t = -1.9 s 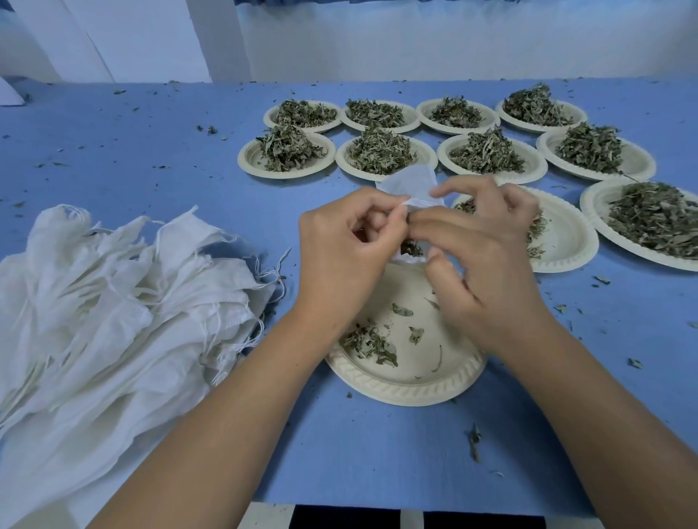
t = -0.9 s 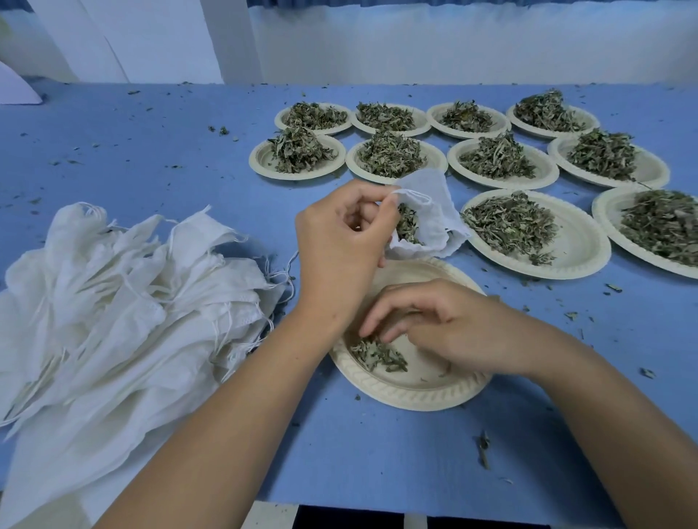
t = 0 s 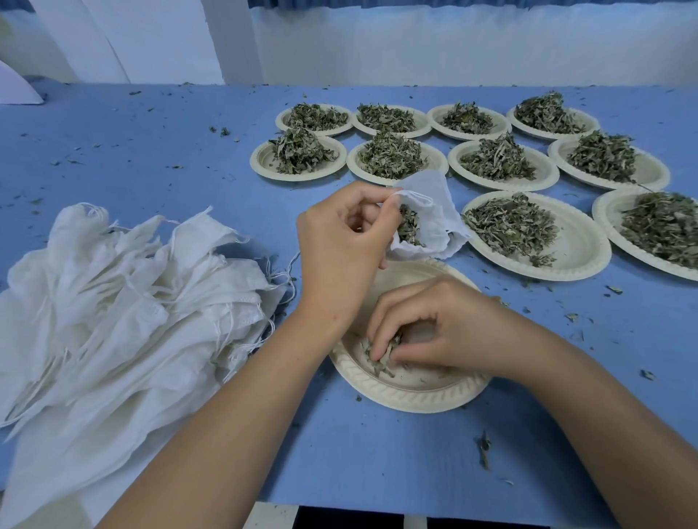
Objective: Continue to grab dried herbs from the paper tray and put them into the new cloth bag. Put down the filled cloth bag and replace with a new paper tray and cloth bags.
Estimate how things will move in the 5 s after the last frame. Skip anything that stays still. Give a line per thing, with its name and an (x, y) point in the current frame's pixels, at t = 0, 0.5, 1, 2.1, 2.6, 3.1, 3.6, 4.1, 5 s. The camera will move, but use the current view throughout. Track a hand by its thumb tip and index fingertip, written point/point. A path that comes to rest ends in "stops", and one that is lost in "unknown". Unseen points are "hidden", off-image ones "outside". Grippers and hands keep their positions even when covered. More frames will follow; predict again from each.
white drawstring cloth bag: (410, 222) (419, 226) (423, 226) (416, 208) (351, 164) (371, 198) (367, 202) (362, 211) (362, 211)
round paper tray of herbs: (534, 235) (534, 235) (534, 235) (534, 235) (534, 235) (537, 230) (545, 210) (437, 325) (410, 331)
small pinch of dried herbs: (384, 351) (428, 233) (423, 237) hidden hidden hidden hidden hidden hidden
bunch of dried herbs: (513, 227) (513, 227) (513, 227) (513, 227) (511, 216) (510, 210) (523, 184) (403, 316) (384, 322)
left hand: (394, 197)/(405, 200) (406, 210)/(417, 215) (411, 211)/(418, 216) (397, 198)/(412, 193) (348, 177)/(360, 167) (355, 209)/(364, 214) (372, 224)/(378, 185) (205, 232)/(211, 226) (370, 176)/(398, 169)
right hand: (384, 357)/(373, 358) (429, 239)/(422, 229) (427, 242)/(425, 242) (399, 264)/(386, 214) (467, 223)/(451, 219) (498, 261)/(493, 241) (495, 237)/(487, 218) (366, 346)/(363, 334) (412, 223)/(430, 180)

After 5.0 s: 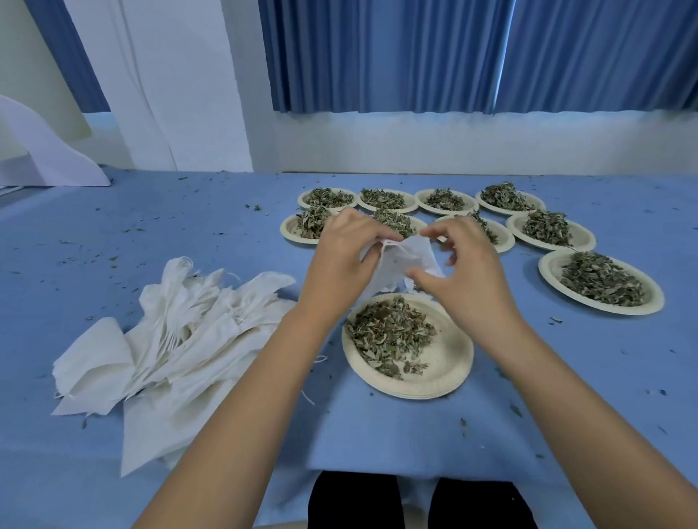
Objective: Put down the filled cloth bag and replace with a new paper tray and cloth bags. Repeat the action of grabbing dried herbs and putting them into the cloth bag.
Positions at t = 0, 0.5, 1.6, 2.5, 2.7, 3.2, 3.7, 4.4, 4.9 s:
white drawstring cloth bag: (399, 263) (401, 260) (391, 247) (346, 211) (358, 240) (356, 247) (375, 251) (385, 256) (395, 268)
bunch of dried herbs: (390, 335) (390, 335) (390, 335) (390, 335) (400, 336) (396, 345) (405, 328) (408, 278) (413, 284)
left hand: (378, 240)/(395, 236) (386, 240)/(391, 232) (400, 264)/(407, 259) (328, 231)/(337, 221) (349, 250)/(356, 245) (352, 257)/(359, 255) (390, 270)/(394, 268) (383, 285)/(396, 279) (389, 266)/(393, 267)
right hand: (405, 268)/(414, 242) (421, 252)/(425, 253) (405, 265)/(405, 272) (361, 346)/(351, 341) (379, 345)/(376, 338) (377, 352)/(374, 354) (397, 342)/(385, 332) (413, 279)/(412, 268) (434, 287)/(407, 271)

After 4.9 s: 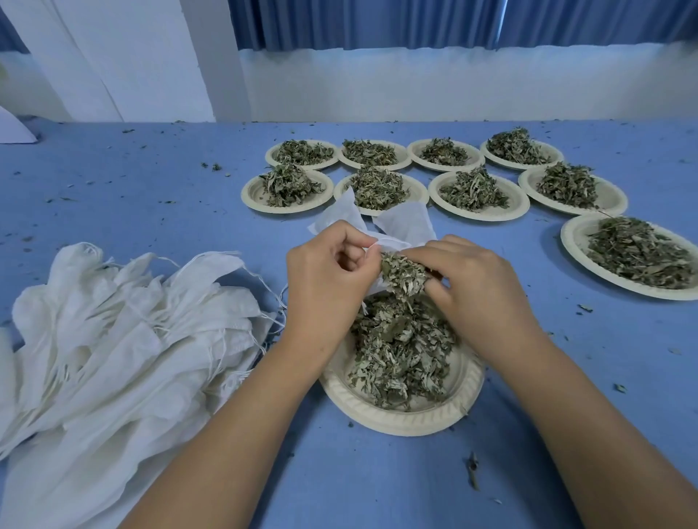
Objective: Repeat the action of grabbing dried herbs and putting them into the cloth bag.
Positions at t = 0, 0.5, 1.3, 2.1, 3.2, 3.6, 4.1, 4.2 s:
white drawstring cloth bag: (382, 251) (389, 256) (394, 264) (380, 244) (302, 230) (379, 242) (381, 259) (379, 259)
bunch of dried herbs: (406, 274) (406, 261) (413, 271) (399, 346) (400, 314) (418, 265) (409, 283) (408, 286)
left hand: (374, 247)/(378, 251) (379, 252)/(384, 255) (387, 258)/(390, 263) (365, 233)/(369, 236) (275, 218)/(281, 223) (366, 251)/(375, 252) (381, 243)/(382, 249) (377, 242)/(378, 247)
right hand: (433, 274)/(398, 253) (395, 267)/(381, 250) (396, 279)/(396, 258) (411, 266)/(398, 264) (402, 312)/(397, 295) (418, 270)/(404, 243) (400, 275)/(389, 267) (396, 278)/(383, 268)

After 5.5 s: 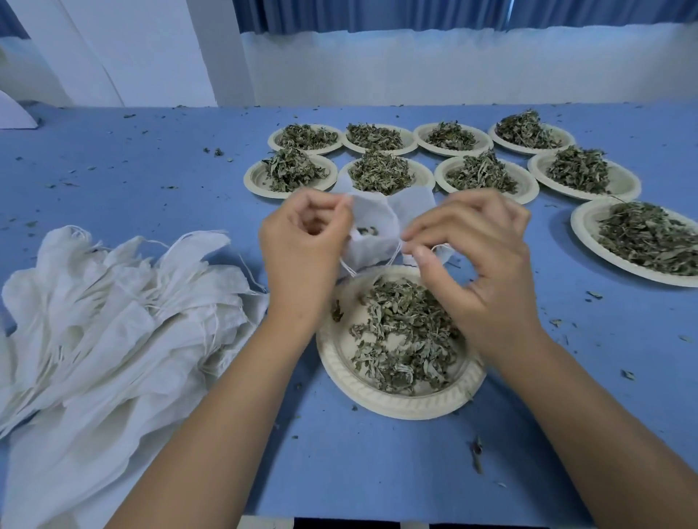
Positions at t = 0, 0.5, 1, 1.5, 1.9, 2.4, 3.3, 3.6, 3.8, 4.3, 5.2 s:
white drawstring cloth bag: (369, 232) (349, 225) (361, 232) (393, 236) (396, 243) (398, 242) (401, 244) (401, 241) (399, 240) (401, 238) (383, 232)
bunch of dried herbs: (404, 333) (404, 333) (400, 352) (396, 295) (420, 234) (416, 258) (408, 265) (422, 333) (422, 333) (422, 333) (398, 313)
left hand: (347, 201)/(351, 207) (319, 201)/(325, 203) (338, 204)/(342, 213) (385, 223)/(384, 230) (392, 228)/(393, 237) (390, 230)/(389, 236) (392, 228)/(392, 236) (394, 227)/(395, 233) (385, 219)/(384, 228) (393, 224)/(393, 233) (362, 208)/(363, 221)
right hand: (410, 242)/(403, 254) (344, 335)/(336, 335) (385, 389)/(353, 346) (384, 305)/(377, 286) (418, 237)/(431, 221) (403, 267)/(412, 234) (403, 267)/(393, 256) (405, 254)/(393, 264) (445, 246)/(404, 247) (408, 260)/(387, 273) (377, 335)/(364, 296)

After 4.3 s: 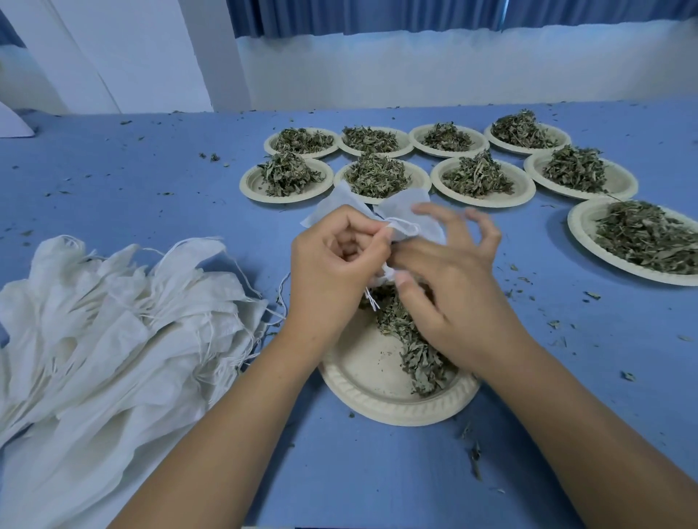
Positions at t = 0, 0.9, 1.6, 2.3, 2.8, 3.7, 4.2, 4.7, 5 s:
white drawstring cloth bag: (395, 242) (377, 236) (378, 236) (379, 235) (392, 248) (390, 248) (383, 237) (389, 244) (393, 256)
bunch of dried herbs: (414, 344) (393, 317) (380, 337) (384, 288) (408, 259) (405, 343) (397, 327) (414, 267) (408, 258)
left hand: (387, 228)/(386, 237) (356, 212)/(356, 225) (357, 214)/(360, 225) (361, 217)/(363, 226) (387, 232)/(387, 240) (393, 234)/(389, 242) (362, 213)/(363, 224) (381, 225)/(379, 235) (391, 231)/(389, 241)
right hand: (402, 264)/(382, 277) (373, 340)/(360, 301) (368, 349)/(353, 333) (397, 282)/(390, 266) (413, 259)/(395, 236) (391, 258)/(390, 263) (375, 353)/(357, 325) (406, 265)/(410, 233) (399, 254)/(404, 246)

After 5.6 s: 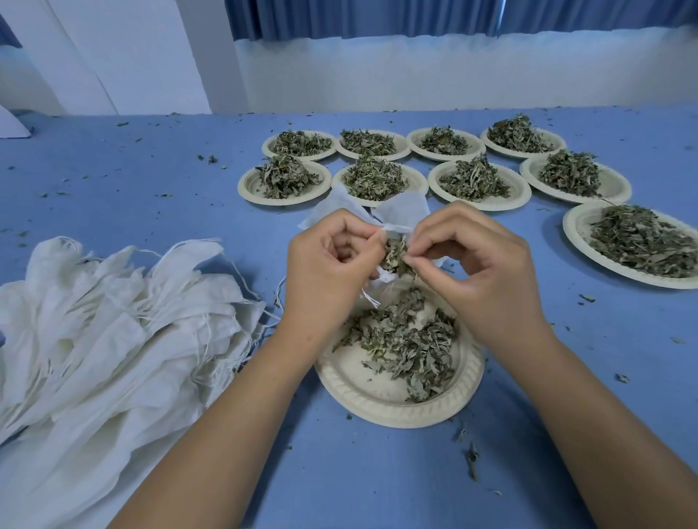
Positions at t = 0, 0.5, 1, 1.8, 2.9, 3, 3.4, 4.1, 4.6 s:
white drawstring cloth bag: (393, 253) (387, 246) (374, 239) (375, 236) (388, 248) (386, 249) (390, 249) (393, 254) (395, 254)
herb-filled white cloth bag: (405, 209) (405, 209) (415, 221) (406, 215) stops
bunch of dried herbs: (397, 257) (403, 343) (403, 343) (403, 343) (402, 248) (400, 247) (407, 260) (399, 263) (406, 355)
left hand: (383, 234)/(382, 242) (385, 230)/(382, 241) (351, 213)/(351, 223) (351, 214)/(351, 225) (379, 236)/(381, 243) (376, 235)/(377, 243) (384, 234)/(383, 242) (388, 233)/(384, 244) (394, 236)/(390, 244)
right hand: (405, 254)/(405, 250) (404, 259)/(389, 280) (407, 265)/(401, 272) (407, 336)/(382, 297) (402, 267)/(399, 241) (397, 268)/(405, 233) (402, 259)/(392, 248) (406, 254)/(414, 253) (398, 273)/(382, 279)

